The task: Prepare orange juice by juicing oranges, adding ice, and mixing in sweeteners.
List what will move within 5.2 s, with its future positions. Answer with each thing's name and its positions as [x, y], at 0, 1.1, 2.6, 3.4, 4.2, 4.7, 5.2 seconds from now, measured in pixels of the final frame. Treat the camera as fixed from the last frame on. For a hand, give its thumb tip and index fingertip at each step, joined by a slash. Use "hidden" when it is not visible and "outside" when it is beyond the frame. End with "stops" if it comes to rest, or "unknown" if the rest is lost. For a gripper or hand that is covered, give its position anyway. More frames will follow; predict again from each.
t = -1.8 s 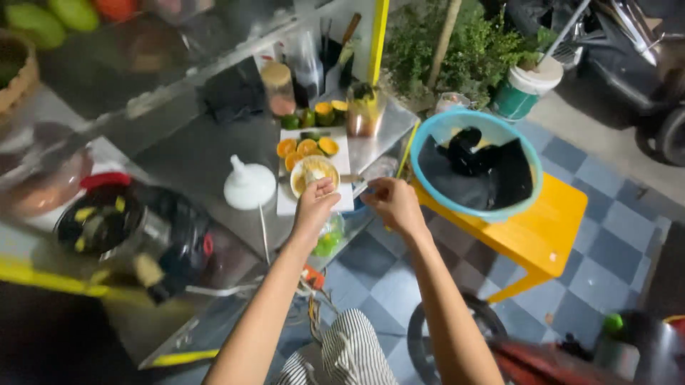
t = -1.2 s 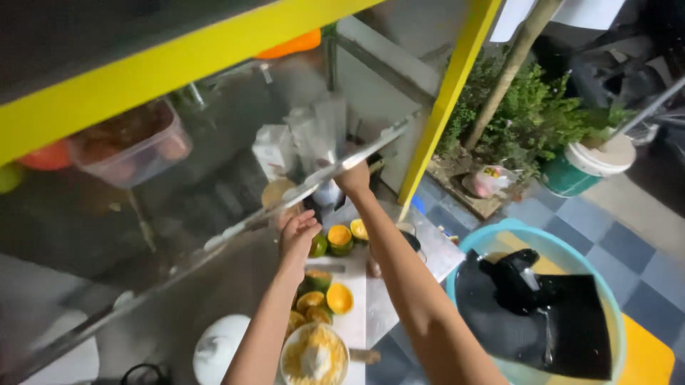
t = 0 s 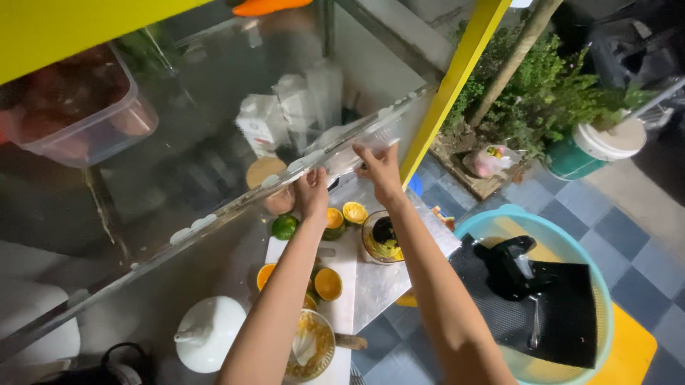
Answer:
stack of clear plastic cups: [359, 144] [381, 149] hidden hidden hidden hidden hidden
left hand: [322, 167]/[319, 161] [340, 170]/[343, 167] outside unknown
right hand: [359, 147]/[376, 135] [345, 168]/[396, 147] unknown

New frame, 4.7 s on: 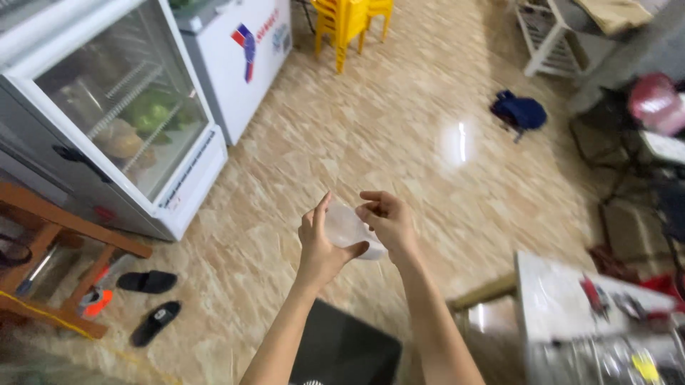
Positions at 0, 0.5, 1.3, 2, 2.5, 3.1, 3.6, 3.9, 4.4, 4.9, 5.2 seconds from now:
stack of clear plastic cups: [349, 230] [300, 64] outside outside outside outside outside stops
left hand: [368, 247]/[329, 193] [313, 64]/[279, 30] outside outside outside outside outside outside outside/[435, 3] [572, 115]/[581, 122] [682, 183]/outside
right hand: [360, 211]/[362, 196] [313, 46]/[314, 39] outside outside outside outside outside outside [436, 4]/[435, 11] [586, 114]/[591, 124] outside

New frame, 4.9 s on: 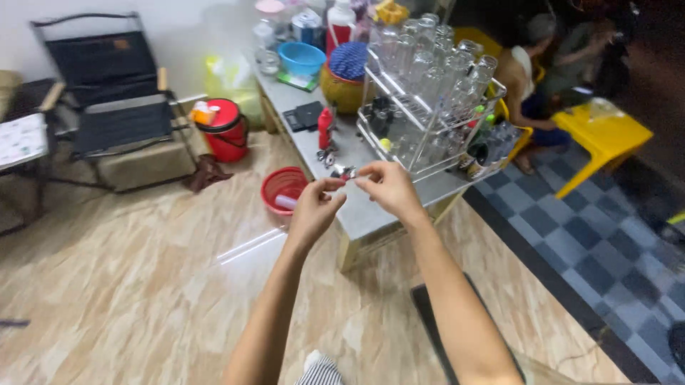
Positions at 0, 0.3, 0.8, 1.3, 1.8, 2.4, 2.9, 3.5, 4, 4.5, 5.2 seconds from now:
tall drinking glass: hidden hidden [412, 54] [423, 26] [497, 286] hidden hidden hidden hidden hidden hidden
left hand: [343, 198]/[340, 187] [375, 108]/[376, 101] [371, 60]/[374, 56] [405, 76]/[410, 83] [489, 287]/[485, 312] unknown
right hand: [357, 182]/[360, 175] [390, 101]/[393, 100] [393, 55]/[419, 53] [410, 29]/[436, 29] [464, 320]/[483, 355] unknown

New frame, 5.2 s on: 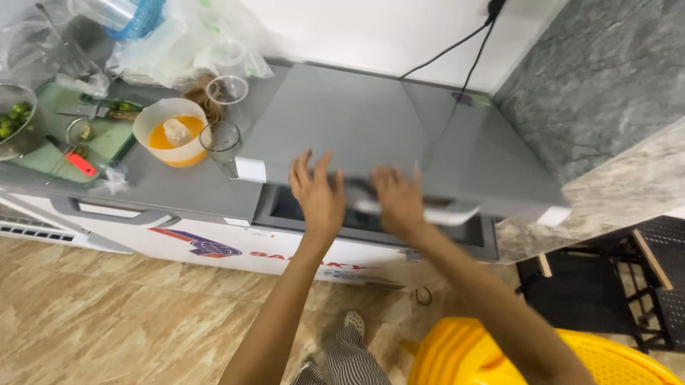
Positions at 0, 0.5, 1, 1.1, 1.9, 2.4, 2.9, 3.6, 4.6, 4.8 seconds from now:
grey chest freezer lid: [396, 144] [419, 29] [397, 39] [405, 55] stops
metal ice scoop: hidden [350, 179] [350, 179] [350, 179] [355, 175] [384, 150] [435, 154] [443, 148] hidden hidden
clear ice bag with blue print: hidden [417, 162] [417, 162] [417, 162] [417, 162] [417, 162] [417, 165] [428, 142] stops
left hand: [339, 173]/[330, 155] [370, 71]/[356, 47] [365, 99]/[361, 87] [355, 119]/[349, 108] [311, 200]/[306, 188] [356, 166]/[359, 161] [407, 164]/[407, 171] [421, 129]/[415, 135] [424, 136]/[431, 150] [419, 138]/[428, 155]
right hand: [392, 204]/[378, 170] outside outside [410, 14]/outside [365, 185]/[374, 194] [397, 167]/[400, 181] [447, 170]/[453, 176] [440, 170]/[443, 169] [446, 176]/[448, 173] [425, 167]/[428, 164]

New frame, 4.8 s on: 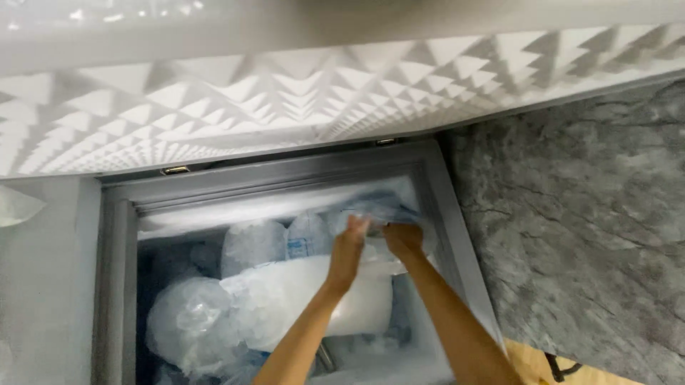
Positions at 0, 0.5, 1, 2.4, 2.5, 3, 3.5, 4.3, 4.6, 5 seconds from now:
metal ice scoop: hidden hidden hidden [178, 311] [118, 334] outside [68, 363] [372, 236] [336, 224] [336, 224]
clear ice bag with blue print: [377, 219] [380, 232] [383, 231] [394, 210] stops
left hand: [361, 226]/[382, 233] [351, 228]/[370, 225] [365, 231]/[376, 243] outside outside outside outside [266, 352]/[262, 329] outside outside
right hand: [382, 237]/[385, 225] [372, 245]/[374, 230] [373, 249]/[385, 255] outside outside outside outside [359, 256]/[359, 251] [278, 294]/[288, 274] outside

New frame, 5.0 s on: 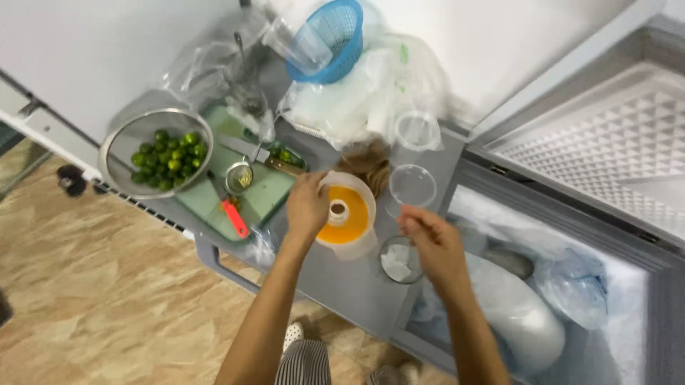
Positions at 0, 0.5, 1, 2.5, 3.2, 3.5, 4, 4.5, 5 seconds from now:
white plastic juicer bowl: [341, 214] [347, 212] [353, 223] [479, 323] [476, 310] [442, 264] [339, 205] [333, 199] [324, 192]
clear disposable plastic glove: [255, 122] [255, 122] [255, 122] [255, 122] [255, 122] [255, 122] [255, 122] [265, 116] [265, 113]
left hand: [327, 185]/[326, 171] [321, 177]/[322, 165] [337, 189]/[346, 178] [388, 274]/[428, 199] [398, 247]/[425, 216] [361, 198]/[388, 189] [275, 142]/[277, 142] [278, 155]/[280, 154] [265, 131]/[265, 127]
right hand: [410, 220]/[403, 209] [359, 255]/[361, 243] [361, 251]/[380, 266] [521, 366]/[515, 379] [524, 359]/[518, 366] [476, 308]/[473, 312] [353, 231]/[357, 229] [339, 214]/[378, 217] [272, 151]/[277, 148]

